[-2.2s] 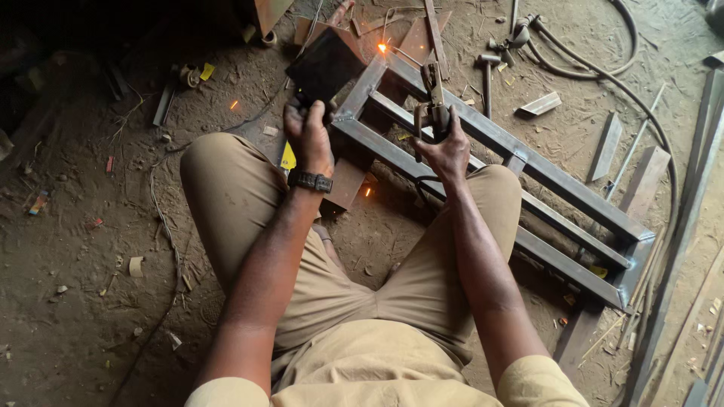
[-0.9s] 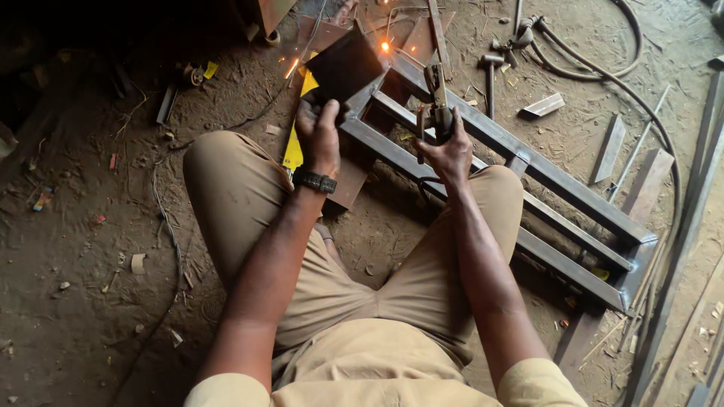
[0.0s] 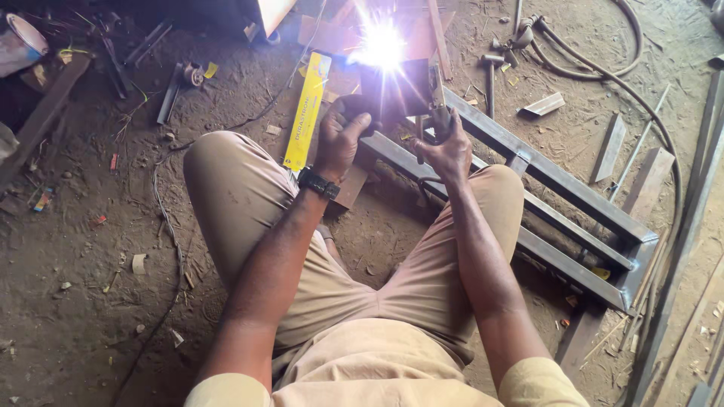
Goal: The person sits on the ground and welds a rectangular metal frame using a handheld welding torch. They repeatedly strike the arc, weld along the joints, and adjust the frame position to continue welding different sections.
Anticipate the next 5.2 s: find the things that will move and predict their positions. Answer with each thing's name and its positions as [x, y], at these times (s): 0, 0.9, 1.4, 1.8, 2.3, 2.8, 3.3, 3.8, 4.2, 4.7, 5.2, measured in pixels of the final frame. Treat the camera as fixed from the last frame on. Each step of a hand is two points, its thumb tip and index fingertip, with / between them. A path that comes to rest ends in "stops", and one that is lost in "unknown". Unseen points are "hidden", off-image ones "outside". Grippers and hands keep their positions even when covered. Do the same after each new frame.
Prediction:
dark square welding shield glass: [395, 89] [336, 65] [395, 90] [348, 70] [350, 72] [398, 94] [349, 67] [342, 69] [396, 90] [368, 71] [342, 64]
left hand: [367, 115]/[366, 99] [329, 101]/[325, 92] [367, 119]/[366, 100] [337, 103]/[332, 91] [339, 104]/[336, 94] [369, 117]/[369, 104] [339, 101]/[334, 88] [334, 101]/[332, 94] [367, 116]/[366, 99] [350, 105]/[344, 95] [334, 98]/[330, 90]

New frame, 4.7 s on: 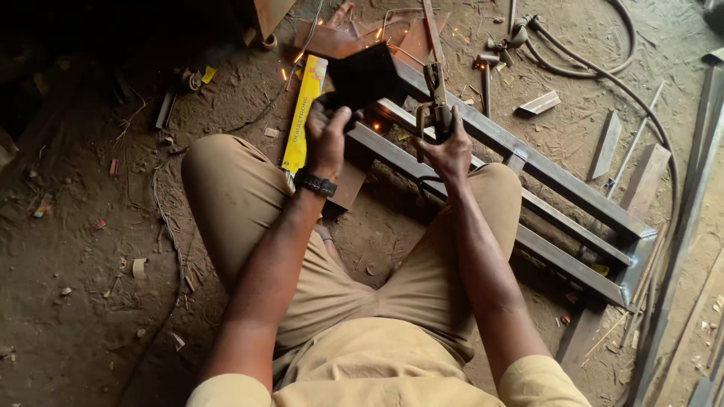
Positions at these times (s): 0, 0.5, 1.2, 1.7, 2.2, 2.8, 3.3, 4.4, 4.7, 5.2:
dark square welding shield glass: [363, 75] [338, 68] [398, 93] [350, 69] [356, 70] [390, 89] [337, 65] [348, 67] [331, 68] [394, 95]
left hand: [345, 109]/[339, 98] [329, 101]/[326, 94] [369, 119]/[374, 110] [337, 104]/[332, 91] [342, 105]/[338, 93] [363, 117]/[360, 101] [326, 101]/[324, 95] [338, 103]/[333, 89] [325, 103]/[321, 91] [367, 119]/[367, 103]

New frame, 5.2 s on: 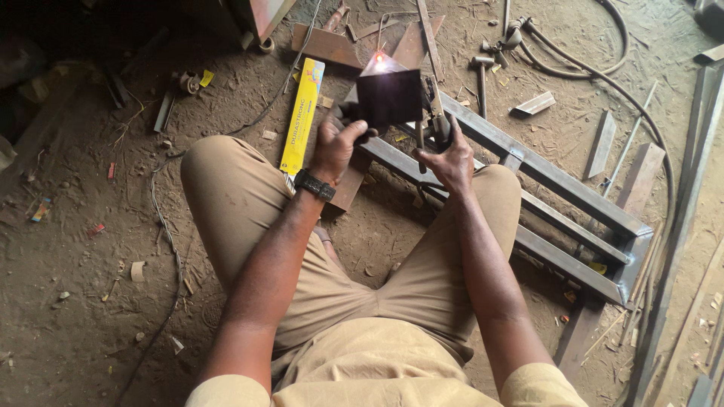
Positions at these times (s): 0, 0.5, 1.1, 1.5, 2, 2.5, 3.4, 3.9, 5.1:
dark square welding shield glass: [389, 97] [392, 101] [391, 100] [348, 74] [339, 74] [392, 97] [335, 75] [391, 98] [391, 99]
left hand: [363, 121]/[363, 106] [365, 126]/[364, 109] [363, 125]/[363, 108] [337, 108]/[332, 96] [331, 107]/[325, 96] [365, 123]/[365, 107] [328, 108]/[323, 100] [364, 125]/[367, 116] [362, 124]/[362, 105]

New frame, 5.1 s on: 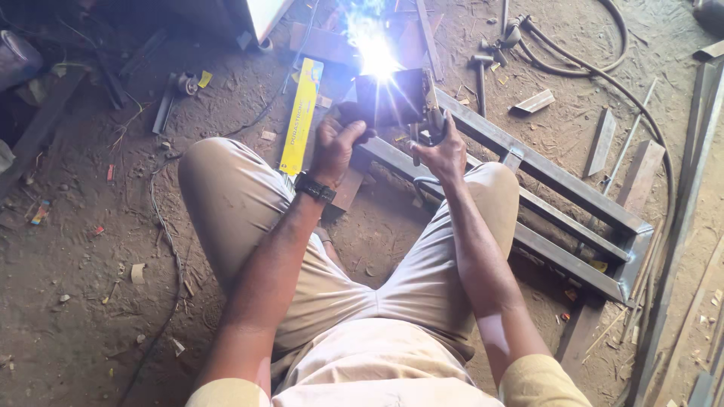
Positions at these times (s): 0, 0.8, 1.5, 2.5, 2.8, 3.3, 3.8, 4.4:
dark square welding shield glass: [389, 97] [334, 73] [387, 97] [344, 75] [390, 96] [340, 71] [362, 79] [385, 88]
left hand: [361, 123]/[361, 104] [326, 107]/[322, 99] [360, 123]/[359, 107] [334, 109]/[329, 97] [361, 123]/[362, 108] [331, 106]/[327, 97] [345, 115]/[342, 99] [357, 122]/[358, 106]

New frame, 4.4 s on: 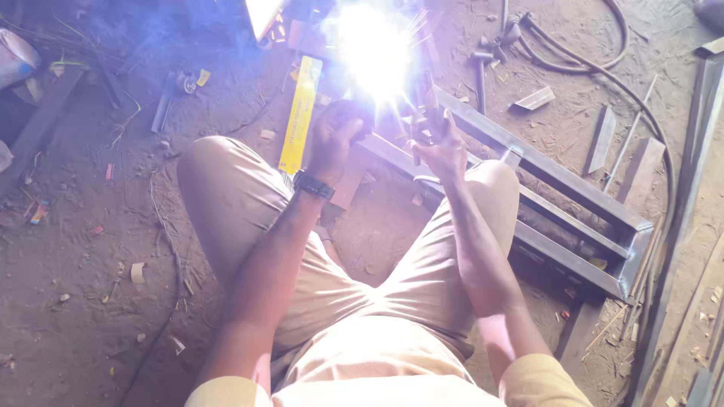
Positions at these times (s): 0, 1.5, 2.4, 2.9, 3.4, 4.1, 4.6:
dark square welding shield glass: [385, 88] [320, 66] [343, 74] [384, 93] [327, 70] [385, 95] [339, 74]
welding electrode holder with rod: [431, 106] [428, 96] [424, 98] [425, 97] [423, 96] [426, 98] [423, 92]
left hand: [357, 122]/[357, 106] [320, 102]/[312, 91] [336, 112]/[330, 96] [360, 123]/[356, 105] [323, 109]/[315, 96] [359, 125]/[357, 107] [332, 113]/[325, 99]
right hand: [412, 146]/[446, 109] [407, 135]/[450, 100] [404, 134]/[446, 100] [404, 136]/[446, 101] [403, 134]/[446, 98] stops

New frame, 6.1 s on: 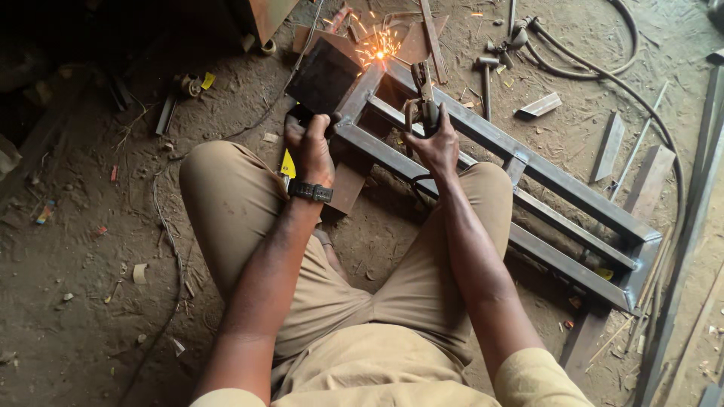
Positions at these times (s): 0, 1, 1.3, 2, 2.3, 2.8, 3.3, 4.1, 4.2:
dark square welding shield glass: [324, 77] [344, 78] [321, 77] [384, 98] [352, 79] [340, 77] [389, 99] [321, 81] [325, 78]
left hand: [324, 117]/[318, 106] [337, 115]/[330, 96] [321, 115]/[312, 99] [359, 125]/[357, 106] [342, 116]/[336, 99] [334, 115]/[328, 98] [363, 128]/[360, 107] [319, 116]/[311, 99] [323, 115]/[314, 96]

